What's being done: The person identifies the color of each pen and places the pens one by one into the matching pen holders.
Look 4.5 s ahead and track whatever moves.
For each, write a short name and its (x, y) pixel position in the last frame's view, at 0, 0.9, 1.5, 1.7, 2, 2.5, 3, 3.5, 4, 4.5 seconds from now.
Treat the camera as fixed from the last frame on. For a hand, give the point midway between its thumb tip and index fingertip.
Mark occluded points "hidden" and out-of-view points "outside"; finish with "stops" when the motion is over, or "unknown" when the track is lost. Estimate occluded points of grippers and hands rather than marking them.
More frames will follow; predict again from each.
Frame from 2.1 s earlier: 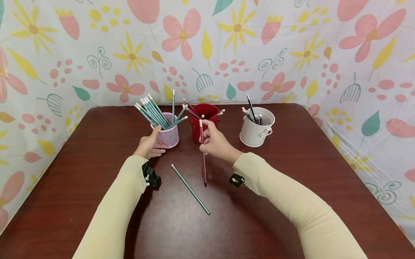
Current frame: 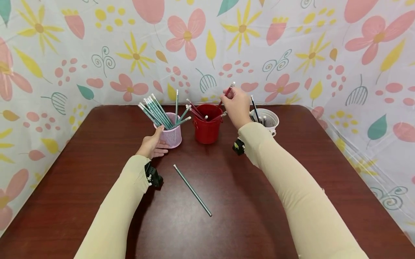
red pencil with white eraser: (221, 101) (217, 117) hidden hidden hidden hidden hidden hidden hidden hidden
green pencil with white eraser: (193, 190) (193, 190) (193, 190) (193, 190) (193, 190) (193, 190) (193, 190) (193, 191) (166, 194) (169, 171)
left hand: (171, 135) (171, 135) (171, 134) (171, 134) (171, 134) (171, 134) (169, 138) (185, 169) (183, 168) (175, 148)
right hand: (230, 93) (228, 104) (229, 102) (220, 113) (201, 145) (228, 151) (279, 137) (277, 133) stops

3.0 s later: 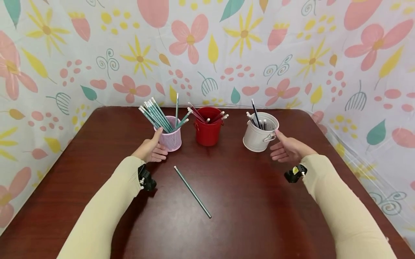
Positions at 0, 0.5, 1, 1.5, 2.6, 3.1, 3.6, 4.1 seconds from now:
green pencil with white eraser: (193, 192) (193, 193) (167, 194) (170, 172) (154, 94) (153, 100) (158, 109) hidden
left hand: (171, 139) (185, 170) (184, 169) (177, 149) (151, 80) (153, 87) (158, 97) unknown

